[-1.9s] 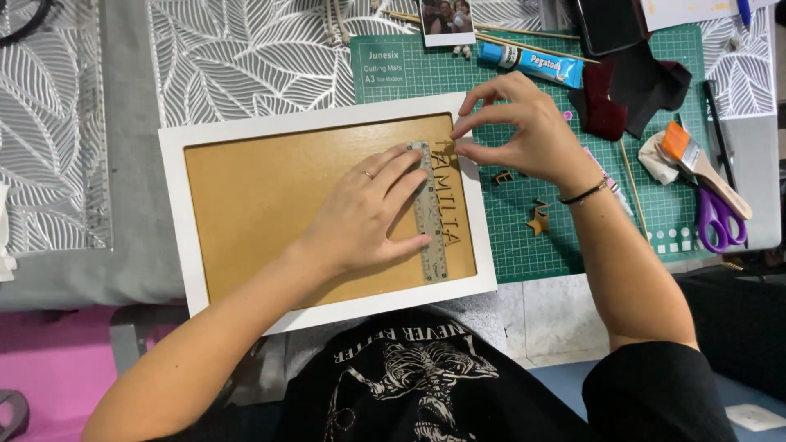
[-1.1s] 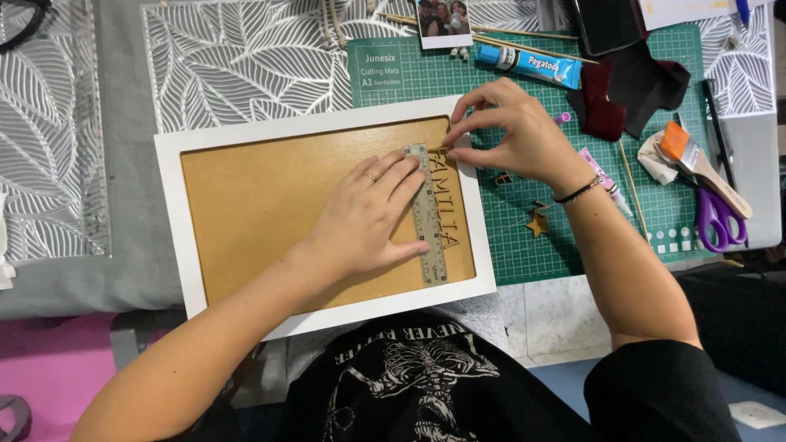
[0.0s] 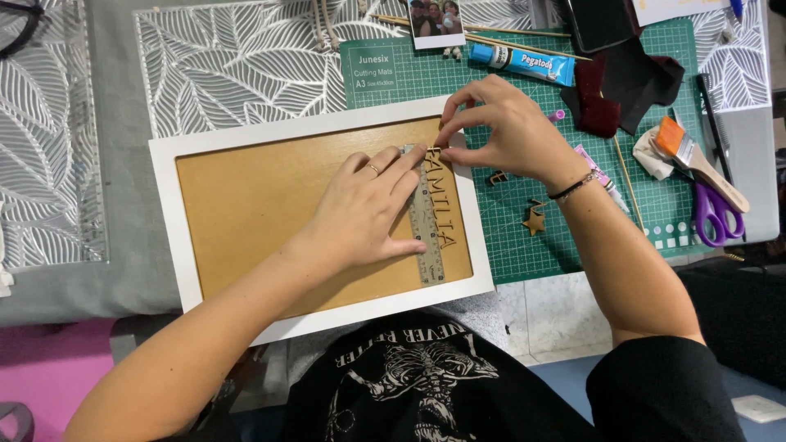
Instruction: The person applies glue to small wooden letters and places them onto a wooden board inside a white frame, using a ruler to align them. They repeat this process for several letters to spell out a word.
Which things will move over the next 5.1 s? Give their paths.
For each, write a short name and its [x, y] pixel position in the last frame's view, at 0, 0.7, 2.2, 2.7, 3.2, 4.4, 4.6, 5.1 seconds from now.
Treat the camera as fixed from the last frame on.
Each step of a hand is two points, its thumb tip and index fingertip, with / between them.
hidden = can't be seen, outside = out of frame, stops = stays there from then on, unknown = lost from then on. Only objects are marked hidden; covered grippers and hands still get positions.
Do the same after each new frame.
right hand: [443, 155]/[443, 143] [440, 157]/[445, 147] [444, 154]/[445, 149] [443, 157]/[445, 150] [460, 166]/[452, 163] [464, 159]/[446, 157] [467, 159]/[444, 156] [482, 163]/[451, 149]

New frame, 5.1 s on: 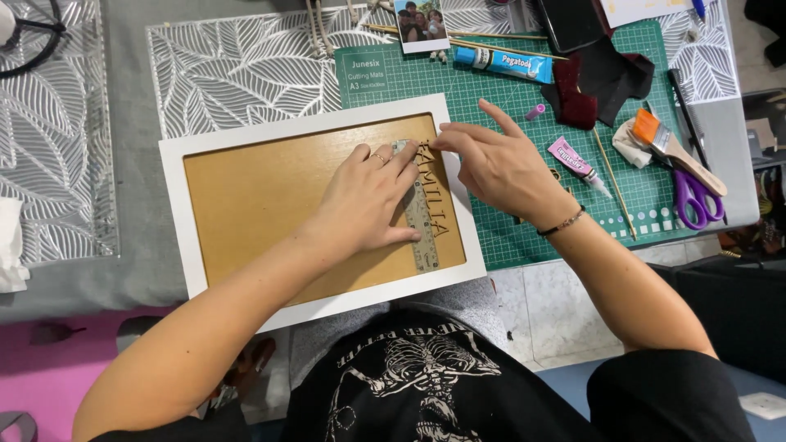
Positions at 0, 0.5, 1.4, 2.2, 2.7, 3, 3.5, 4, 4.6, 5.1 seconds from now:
wooden letter A: [425, 160] [425, 160] [425, 160] [425, 160] [425, 160] [425, 160] [425, 160] [425, 160] [424, 159] [460, 157]
right hand: [467, 153]/[437, 139] [468, 157]/[442, 146] [464, 156]/[436, 144] [459, 161]/[436, 151] [458, 160]/[436, 150] [458, 153]/[437, 138] [450, 149]/[455, 148] [436, 158]/[443, 156] [432, 158]/[443, 155] [472, 160]/[478, 161]

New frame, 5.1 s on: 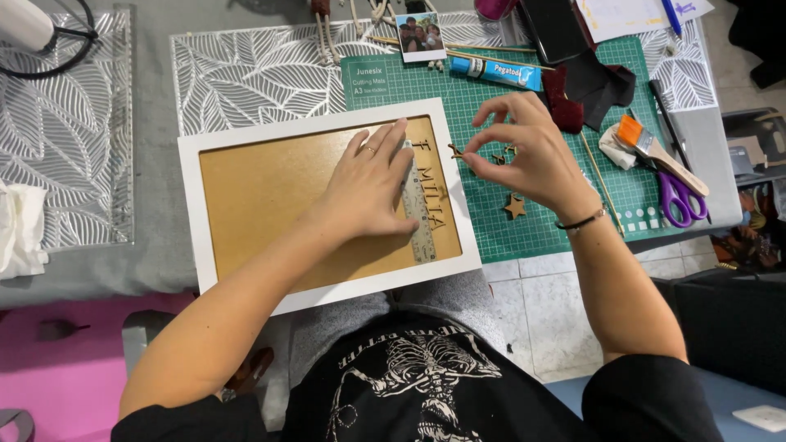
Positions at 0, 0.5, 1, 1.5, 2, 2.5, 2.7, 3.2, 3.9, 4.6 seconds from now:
wooden letter A: [456, 152] [464, 226] [459, 272] [471, 283] [481, 293] [477, 275] [478, 274] [479, 276] [474, 265] [475, 269]
small pink glue tube: [567, 165] [567, 165] [567, 165] [567, 165] [567, 165] [566, 151] [599, 145] [574, 242] [563, 257] [562, 276]
left hand: [417, 227]/[408, 158] [454, 256]/[447, 214] [455, 280]/[459, 260] [475, 305]/[483, 288] [477, 299]/[482, 286] [473, 275]/[484, 269] [474, 279]/[487, 270] [475, 277]/[487, 269] [470, 266]/[483, 259] [473, 269]/[486, 263]
right hand: [466, 155]/[472, 156] [476, 226]/[479, 222] [471, 277]/[470, 275] [474, 299]/[477, 292] [521, 255]/[527, 231] [568, 158]/[572, 159] [603, 151]/[606, 144] [597, 240]/[593, 222] [572, 260]/[573, 252] [565, 282]/[572, 272]

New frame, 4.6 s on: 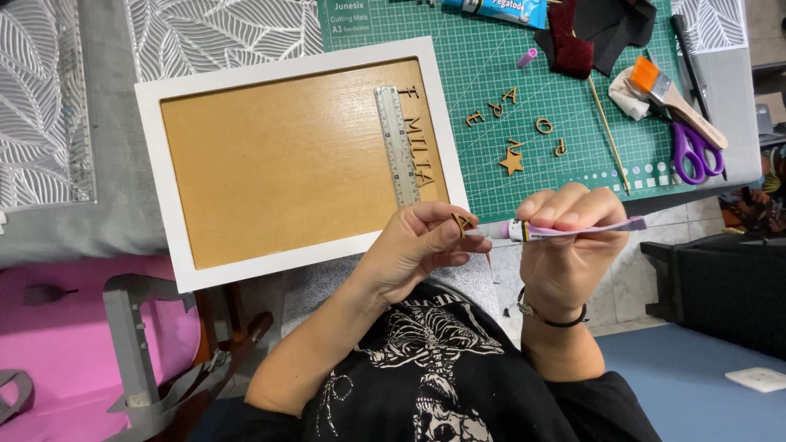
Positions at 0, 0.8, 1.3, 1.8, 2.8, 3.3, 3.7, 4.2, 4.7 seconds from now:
wooden letter A: [461, 223] [465, 229] [466, 231] [467, 237] stops
small pink glue tube: [555, 230] [561, 237] [566, 246] [565, 238] [568, 242] [574, 247] [582, 250] [593, 256] [595, 261]
left hand: [458, 224]/[474, 218] [462, 230]/[478, 224] [463, 234]/[477, 226] [465, 238]/[478, 228] [466, 250]/[480, 237] [465, 251]/[479, 238] [463, 250]/[479, 237] [467, 248]/[485, 238] [470, 248]/[487, 238]
right hand: [558, 235]/[567, 225] [555, 247]/[565, 236] [557, 255]/[568, 244] [556, 243]/[567, 234] [553, 242]/[565, 237] [563, 248]/[575, 240] [573, 255]/[580, 244] [580, 260]/[588, 251] [585, 265]/[591, 253]

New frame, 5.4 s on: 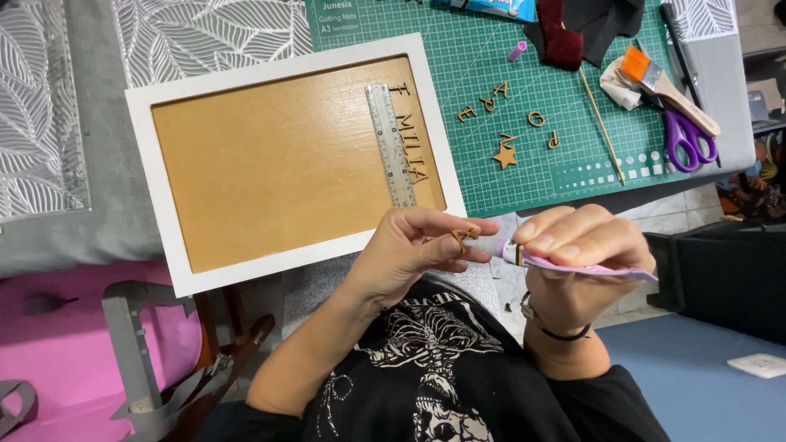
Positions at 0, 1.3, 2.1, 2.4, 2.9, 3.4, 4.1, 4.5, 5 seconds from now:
wooden letter A: [463, 238] [461, 238] [444, 180] [439, 168] [437, 166] [435, 165] [440, 114] [432, 112] [426, 110]
small pink glue tube: [562, 263] [573, 248] [574, 121] [563, 113] stops
left hand: [460, 244]/[478, 232] [459, 248]/[480, 228] [444, 193]/[441, 174] [437, 167]/[434, 158] [433, 165]/[428, 152] [427, 158]/[425, 150] [391, 180]/[354, 109] [406, 213]/[389, 122] [410, 213]/[387, 128]
right hand: [545, 265]/[558, 256] [567, 250]/[576, 241] [580, 115]/[582, 117] [558, 107]/[571, 101] [451, 169]/[451, 167] [442, 167]/[448, 168] [449, 113]/[455, 113] [441, 115]/[445, 107] [436, 113]/[441, 106]

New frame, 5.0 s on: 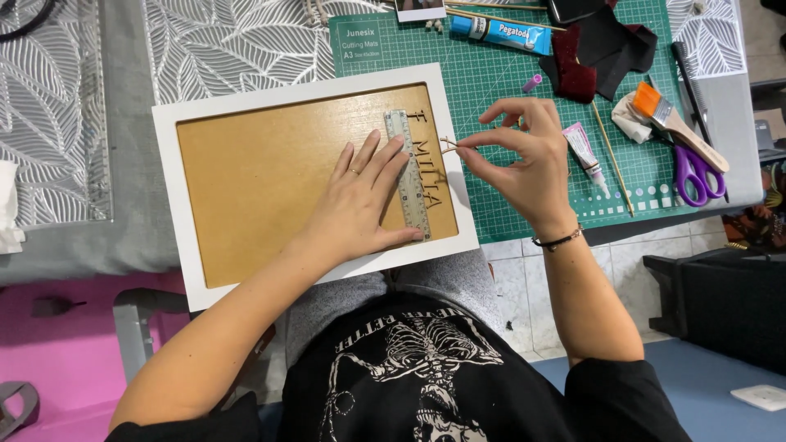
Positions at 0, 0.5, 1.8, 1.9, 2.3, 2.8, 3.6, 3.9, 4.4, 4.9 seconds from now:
wooden letter A: [448, 145] [420, 130] stops
right hand: [457, 148]/[463, 141] [429, 129]/[435, 123] [426, 129]/[432, 126] [426, 128]/[432, 126] [423, 129]/[430, 125] [422, 134]/[428, 126] [438, 130]/[443, 124] [429, 135]/[438, 114] [423, 134]/[434, 114] [423, 133]/[432, 117]

